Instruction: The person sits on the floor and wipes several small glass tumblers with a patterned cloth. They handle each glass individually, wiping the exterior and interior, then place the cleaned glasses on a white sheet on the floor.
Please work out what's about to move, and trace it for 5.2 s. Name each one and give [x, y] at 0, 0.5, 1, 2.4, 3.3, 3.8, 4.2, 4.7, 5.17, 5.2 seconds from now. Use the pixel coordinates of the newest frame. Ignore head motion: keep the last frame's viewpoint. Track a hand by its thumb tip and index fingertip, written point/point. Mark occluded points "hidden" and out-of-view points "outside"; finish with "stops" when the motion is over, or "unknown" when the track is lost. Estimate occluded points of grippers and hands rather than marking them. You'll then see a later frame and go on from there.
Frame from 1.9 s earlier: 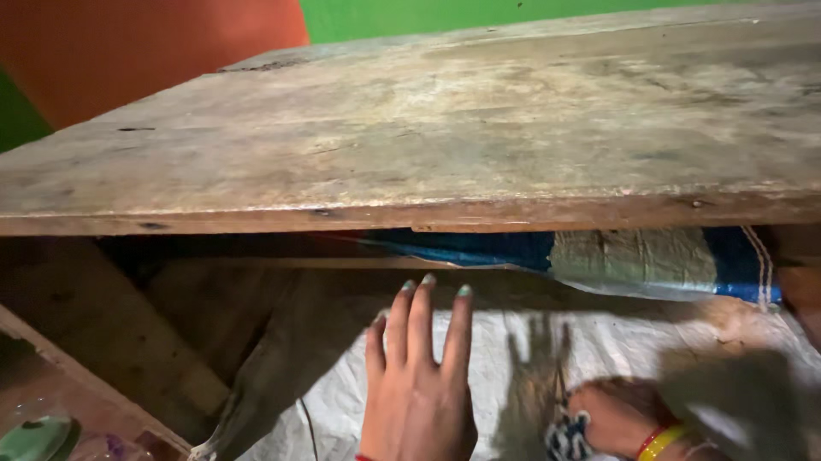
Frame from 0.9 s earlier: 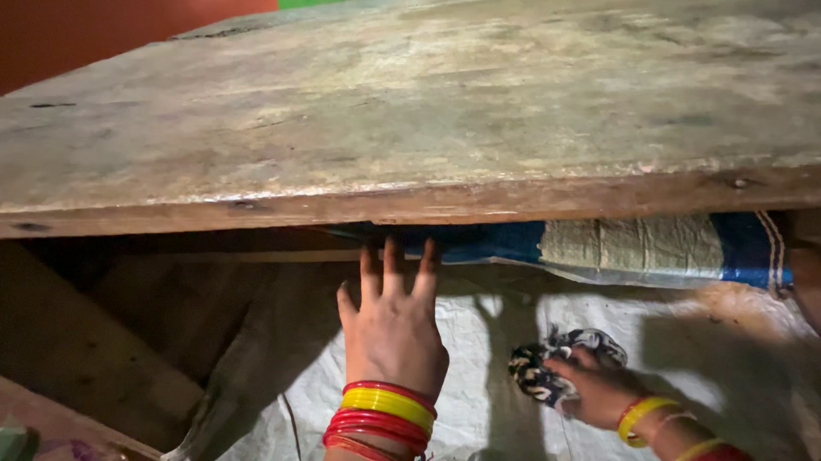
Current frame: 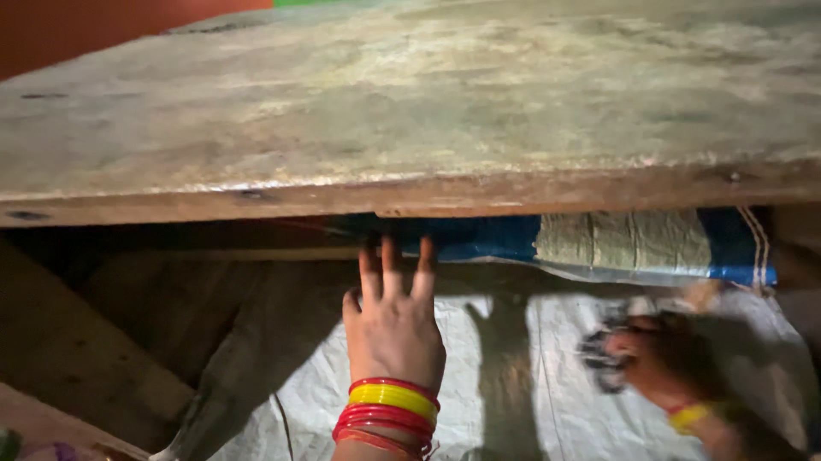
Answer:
black and cream patterned cloth: [616, 346] [590, 417] [577, 420] [544, 387] [469, 378] [457, 409] [439, 418] [475, 401] stops
left hand: [416, 311]/[423, 232] [412, 312]/[420, 234] [409, 315]/[420, 234] [415, 314]/[427, 227] outside/[298, 366] outside/[280, 441] outside/[298, 445] outside outside outside
right hand: [630, 357]/[610, 342] [616, 445]/[616, 452] [632, 412]/[600, 419] [570, 409]/[546, 343] [482, 405]/[491, 335] [463, 414]/[471, 366] [441, 417]/[443, 384] [492, 372]/[480, 365] [484, 387]/[468, 379] [488, 378]/[474, 381]

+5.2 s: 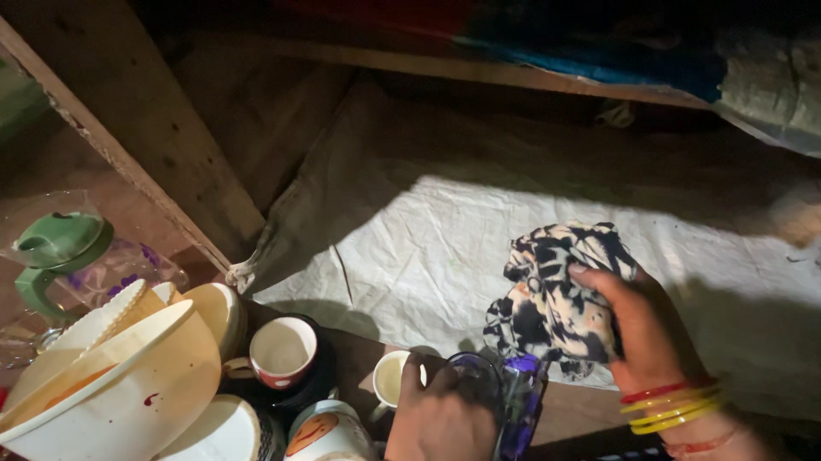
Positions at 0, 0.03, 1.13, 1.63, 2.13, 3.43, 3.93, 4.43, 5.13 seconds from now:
black and cream patterned cloth: [562, 297] [559, 298] [548, 396] [466, 370] [493, 381] [500, 387] [476, 379] [505, 388] [527, 389]
glass tumbler with purple flowers: [472, 391] [472, 390] [425, 365] [430, 376] [457, 366] [467, 379] [449, 386] [467, 387] [481, 366]
left hand: [482, 421]/[475, 409] [482, 420]/[475, 409] [416, 379]/[408, 362] [416, 351]/[437, 368] [448, 369]/[461, 377] [449, 392]/[475, 394] [434, 372]/[456, 364] [445, 395]/[473, 380] [464, 394]/[473, 365]
right hand: [580, 288]/[562, 278] [586, 281]/[565, 283] [581, 316]/[575, 312] [475, 439]/[470, 377] [481, 441]/[455, 342] [503, 451]/[468, 361] [496, 415]/[473, 342] [525, 445]/[482, 369] [524, 436]/[488, 360]

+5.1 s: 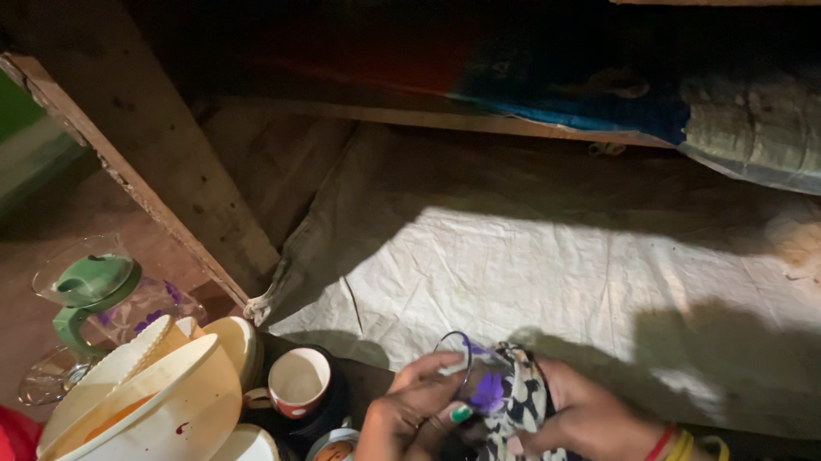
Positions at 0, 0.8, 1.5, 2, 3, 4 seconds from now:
black and cream patterned cloth: [523, 403] [537, 399] [553, 394] [509, 418] [509, 421] [496, 443]
glass tumbler with purple flowers: [477, 382] [492, 389] [470, 394] [468, 433] [472, 391] [459, 390]
left hand: [464, 409]/[471, 381] [522, 432]/[489, 344] [473, 432]/[467, 353] outside/[476, 371] [408, 359]/[402, 338] [432, 360]/[416, 345]
right hand: [521, 448]/[488, 378] [495, 416]/[484, 377] [552, 357]/[532, 333] outside/[461, 417] [488, 444]/[482, 402] [493, 412]/[462, 380]

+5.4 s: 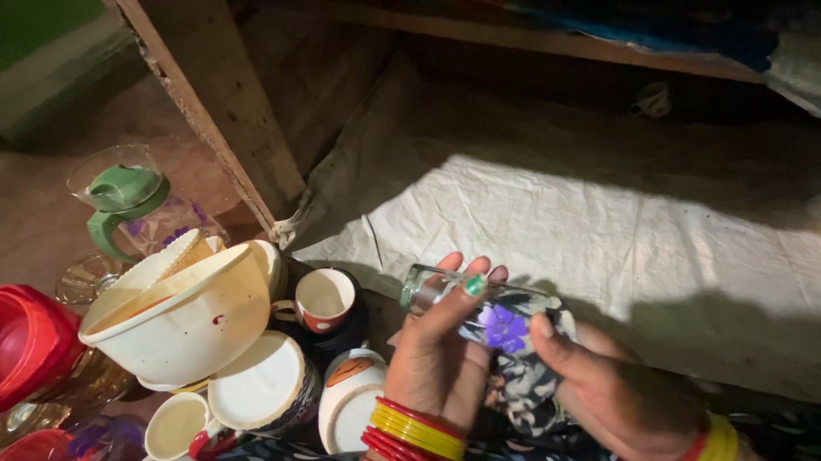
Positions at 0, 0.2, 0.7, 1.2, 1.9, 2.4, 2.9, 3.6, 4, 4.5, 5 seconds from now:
black and cream patterned cloth: [529, 371] [521, 377] [539, 329] [543, 354] [540, 370] [560, 329] [560, 329] [560, 329] [560, 329] [560, 329] hidden
glass tumbler with purple flowers: [480, 311] [476, 315] [450, 309] [460, 318] [464, 313] [576, 307] [730, 249] outside outside outside outside
left hand: [468, 292]/[460, 267] [471, 282]/[468, 269] [439, 279]/[460, 278] [452, 305]/[453, 274] [495, 312]/[462, 261] [643, 330]/[573, 241] [732, 307]/[668, 233] [818, 300]/[740, 240] outside outside outside
right hand: [543, 319]/[498, 331] [524, 353]/[495, 331] [530, 389]/[526, 359] [552, 331]/[566, 342] [536, 403]/[532, 334] [604, 372]/[566, 271] [711, 282]/[718, 212] [807, 271]/[817, 216] outside [789, 279]/outside [786, 287]/outside

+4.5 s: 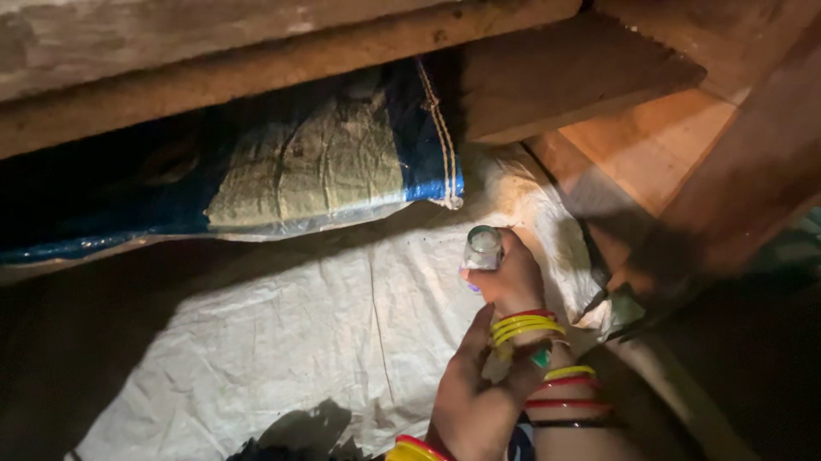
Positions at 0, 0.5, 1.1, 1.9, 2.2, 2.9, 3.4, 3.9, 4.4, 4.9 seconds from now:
glass tumbler with purple flowers: [482, 256] [501, 250] [490, 243] [485, 242] [482, 240] [483, 242] [491, 234] [495, 235] [505, 245] [508, 239]
left hand: [537, 354]/[497, 309] [533, 340]/[501, 295] [510, 297]/[476, 269] [457, 306]/[441, 225] [463, 303]/[457, 227] [449, 320]/[439, 242] [444, 329]/[429, 252] [434, 342]/[415, 263] [413, 365]/[389, 285] [436, 340]/[417, 266]
right hand: [464, 272]/[483, 237] [481, 265]/[504, 241] [478, 259]/[495, 235] [473, 256]/[492, 229] [468, 253]/[491, 227] [467, 253]/[493, 228] [476, 238]/[510, 213] [470, 242]/[520, 212] [495, 253]/[507, 233] [495, 246]/[518, 225]

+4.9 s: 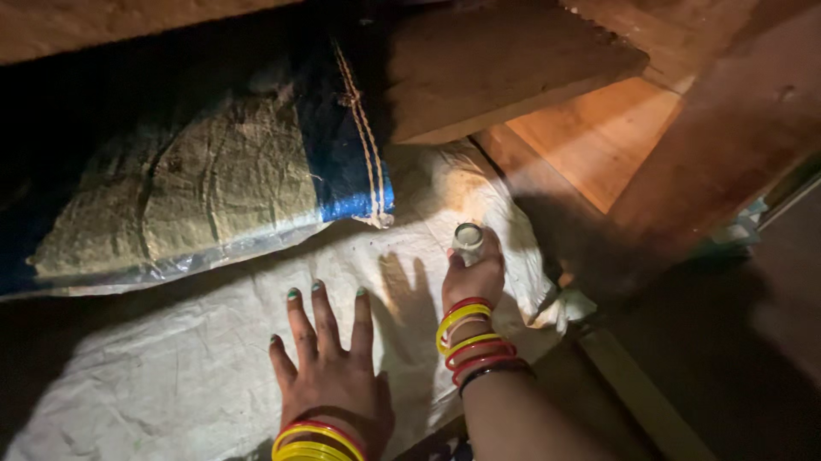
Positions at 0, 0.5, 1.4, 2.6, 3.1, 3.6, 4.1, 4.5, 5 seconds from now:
glass tumbler with purple flowers: [468, 245] [477, 240] [480, 249] [438, 286] stops
left hand: [381, 382]/[356, 293] [395, 389]/[371, 296] [322, 428]/[291, 319] outside outside outside outside outside outside
right hand: [454, 254]/[479, 229] [460, 251]/[500, 228] [450, 260]/[530, 230] [287, 341]/[290, 300] outside outside outside outside outside

